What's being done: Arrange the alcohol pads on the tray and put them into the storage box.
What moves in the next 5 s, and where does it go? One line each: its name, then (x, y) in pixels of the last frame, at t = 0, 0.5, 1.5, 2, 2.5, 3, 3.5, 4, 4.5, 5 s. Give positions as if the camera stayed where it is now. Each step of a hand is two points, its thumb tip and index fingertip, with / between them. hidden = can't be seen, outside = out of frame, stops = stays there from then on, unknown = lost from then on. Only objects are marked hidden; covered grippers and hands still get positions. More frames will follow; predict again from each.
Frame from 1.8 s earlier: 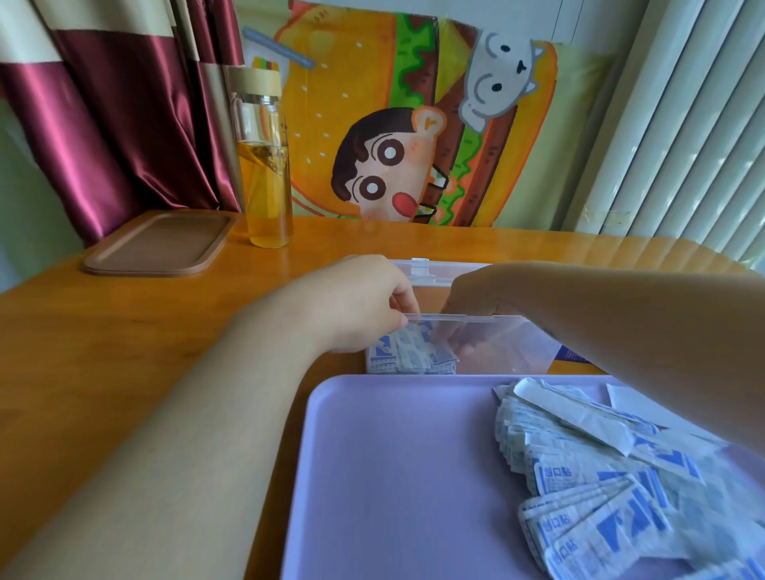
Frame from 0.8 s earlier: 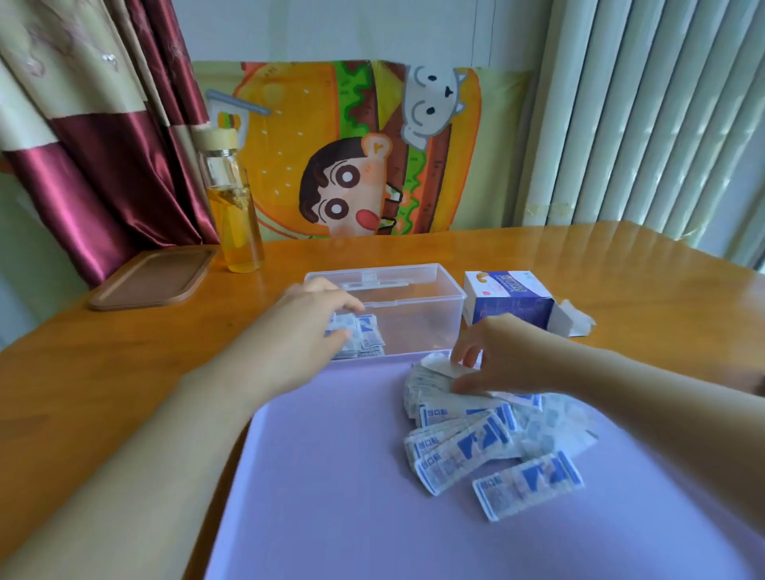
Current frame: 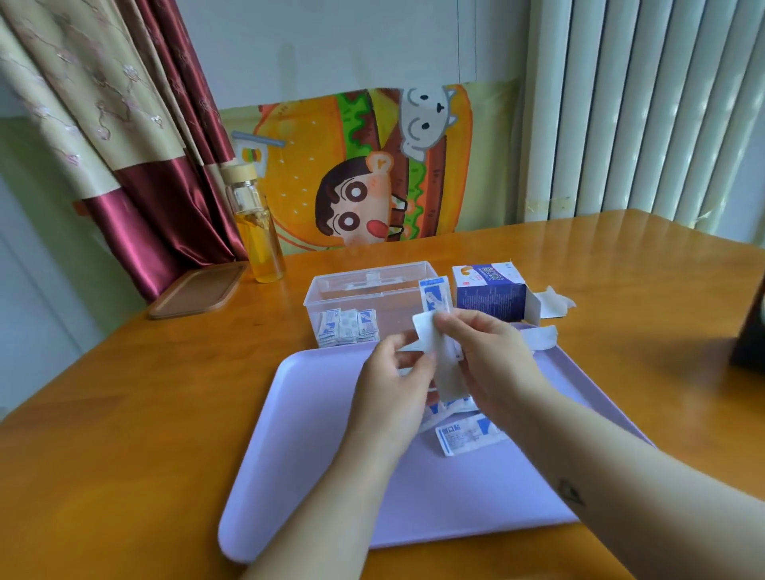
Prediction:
stack of blue-printed alcohol pads: (439, 337) (389, 376) (339, 400) (345, 407) (303, 419) (383, 394) (379, 391) (382, 404) (375, 399) (387, 409)
blue-printed alcohol pad: (475, 433) (475, 433) (502, 443) (363, 412) hidden hidden hidden hidden hidden hidden
left hand: (431, 346)/(431, 327) (369, 343)/(418, 340) (366, 372)/(366, 366) (359, 367)/(367, 362) (319, 372)/(323, 369) (391, 371)/(401, 370) (396, 368)/(390, 357) (382, 365)/(412, 357) (396, 375)/(412, 361) (421, 385)/(437, 385)
right hand: (429, 315)/(426, 323) (397, 353)/(406, 362) (478, 455)/(474, 425) (386, 388)/(395, 379) (417, 398)/(445, 396) (392, 395)/(398, 396) (396, 390)/(387, 398) (369, 465)/(369, 331) (376, 460)/(363, 328) (388, 491)/(346, 340)

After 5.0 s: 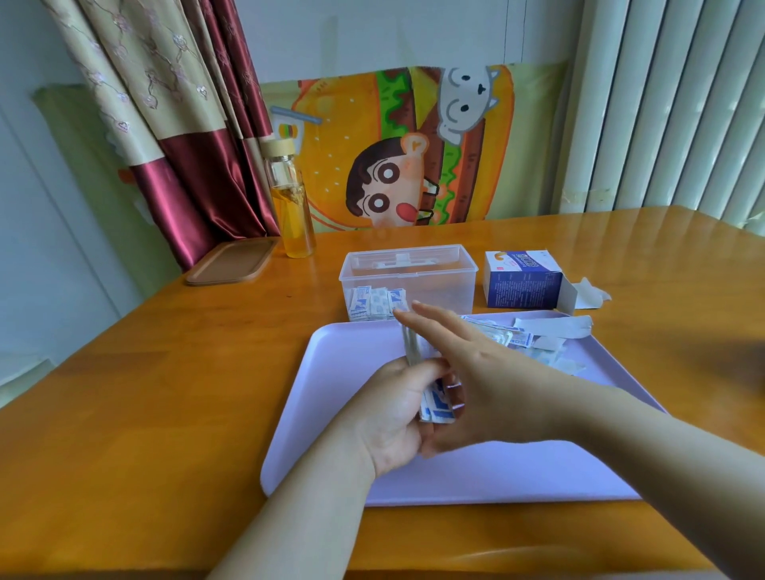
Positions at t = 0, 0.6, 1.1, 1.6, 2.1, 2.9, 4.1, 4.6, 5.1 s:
stack of blue-printed alcohol pads: (426, 377) (398, 273) (372, 194) (417, 283) (417, 301) stops
stack of blue-printed alcohol pads: hidden (477, 374) (477, 374) (477, 374) (477, 374) (477, 374) (451, 341) (443, 356) (442, 355)
left hand: (459, 358)/(475, 359) (432, 290)/(441, 304) (405, 233)/(407, 222) (385, 276)/(392, 278) (386, 293)/(391, 293) (384, 271)/(402, 259) (439, 330)/(467, 334) (431, 357)/(430, 331) (421, 347)/(427, 329)
right hand: (423, 453)/(390, 308) (412, 269)/(406, 265) (370, 215)/(361, 211) (429, 287)/(424, 283) (420, 303)/(421, 297) (438, 274)/(432, 275) (452, 344)/(437, 346) (442, 354)/(435, 359) (441, 353)/(429, 343)

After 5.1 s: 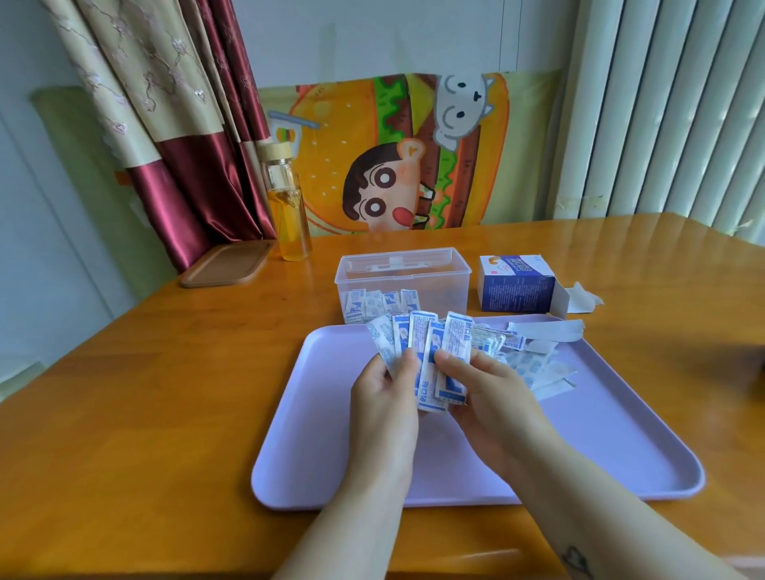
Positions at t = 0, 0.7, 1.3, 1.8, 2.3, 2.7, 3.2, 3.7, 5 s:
stack of blue-printed alcohol pads: (435, 358) (473, 342) (464, 249) (426, 234) (421, 248) (421, 249) (419, 252) (422, 242) (377, 390)
pale patterned alcohol pad: (385, 344) (387, 355) (368, 244) (377, 288) (375, 299) stops
bunch of pale patterned alcohol pads: hidden hidden hidden hidden hidden hidden hidden (468, 371) (472, 349)
left hand: (414, 349)/(420, 332) (387, 346)/(406, 337) (369, 215)/(373, 215) (371, 267)/(386, 265) (372, 284)/(385, 281) (373, 276)/(391, 286) (382, 291)/(389, 301) (384, 231)/(400, 236) (374, 355)/(382, 348)
right hand: (434, 355)/(422, 346) (463, 337)/(448, 329) (448, 236)/(442, 230) (408, 224)/(416, 220) (405, 238)/(410, 236) (405, 239)/(408, 238) (403, 242)/(406, 240) (405, 229)/(404, 229) (480, 352)/(488, 360)

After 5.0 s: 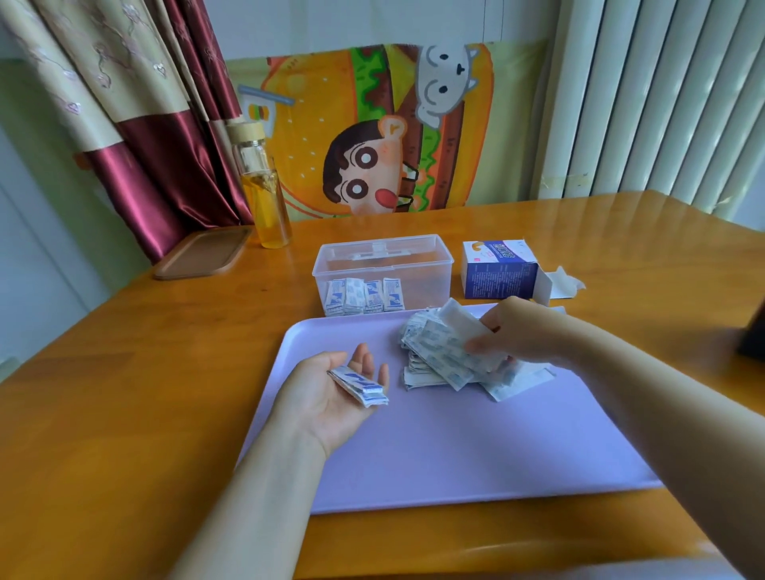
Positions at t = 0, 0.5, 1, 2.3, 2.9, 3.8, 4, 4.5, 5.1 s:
stack of blue-printed alcohol pads: (359, 385) (355, 398) (310, 355) (305, 385) (316, 362) (310, 342) (314, 360) (328, 372) (372, 375)
bunch of pale patterned alcohol pads: (452, 348) (398, 366) (363, 428) stops
left hand: (354, 352)/(362, 345) (394, 362)/(396, 362) (351, 342)/(338, 343) (319, 350)/(328, 332) (364, 356)/(361, 351) (335, 345)/(336, 334) (344, 339)/(352, 328) (322, 315)/(341, 325) (382, 333)/(400, 322)
right hand: (461, 345)/(470, 353) (408, 367)/(402, 378) (429, 354)/(384, 347) (433, 347)/(461, 361) (383, 359)/(378, 361) (423, 337)/(423, 316) (439, 344)/(446, 329) (444, 293)/(444, 284) (376, 452)/(352, 298)

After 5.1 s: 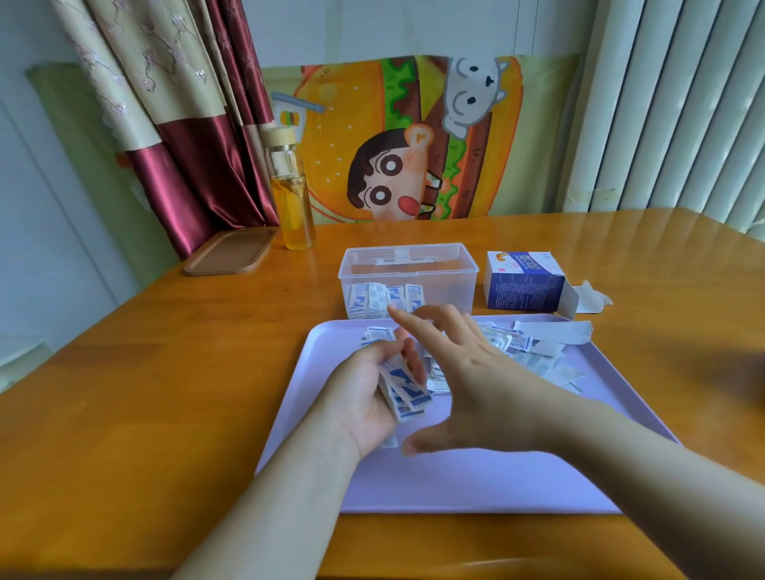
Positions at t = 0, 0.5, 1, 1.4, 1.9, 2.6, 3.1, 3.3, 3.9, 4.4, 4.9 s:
stack of blue-printed alcohol pads: (398, 379) (412, 362) (394, 280) (389, 197) (402, 270) (397, 302) stops
bunch of pale patterned alcohol pads: (388, 441) (388, 441) (388, 441) (388, 441) (388, 441) (388, 441) (388, 441) (388, 441) (379, 431) (391, 426) (390, 425)
left hand: (408, 338)/(426, 328) (439, 347)/(454, 356) (412, 289)/(427, 299) (418, 223)/(410, 228) (385, 280)/(389, 283) (373, 288)/(379, 293) (372, 279)/(380, 286) (372, 266)/(377, 270) (373, 417)/(340, 412) (392, 433)/(388, 407) (390, 435)/(386, 401)
right hand: (400, 456)/(384, 301) (405, 429)/(367, 299) (399, 264)/(387, 263) (383, 210)/(378, 206) (403, 269)/(402, 267) (392, 287)/(395, 272) (394, 272)/(396, 280) (398, 234)/(396, 239) (383, 411)/(357, 393) (394, 432)/(383, 401) (393, 429)/(376, 399)

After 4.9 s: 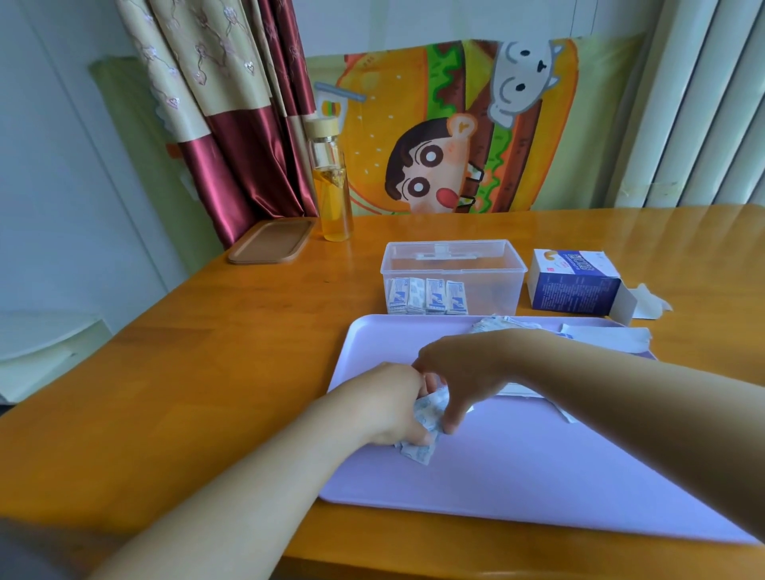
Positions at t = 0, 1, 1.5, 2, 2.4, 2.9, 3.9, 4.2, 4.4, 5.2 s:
bunch of pale patterned alcohol pads: (427, 421) (443, 422) (449, 397) (396, 360) (404, 376) (437, 352) (439, 363) (424, 371) (424, 381) (378, 365)
left hand: (433, 434)/(428, 399) (429, 434)/(418, 419) (448, 403)/(437, 385) (407, 326)/(410, 324) (419, 345)/(428, 336) (469, 341)/(473, 334) (457, 332)/(473, 324) (445, 334)/(449, 335) (456, 341)/(459, 342) (411, 342)/(415, 333)
right hand: (436, 428)/(419, 396) (443, 432)/(440, 410) (448, 391)/(449, 390) (493, 369)/(503, 336) (512, 335)/(525, 342) (467, 347)/(468, 364) (437, 361)/(464, 375) (447, 369)/(452, 374) (437, 433)/(420, 330) (467, 375)/(470, 351)

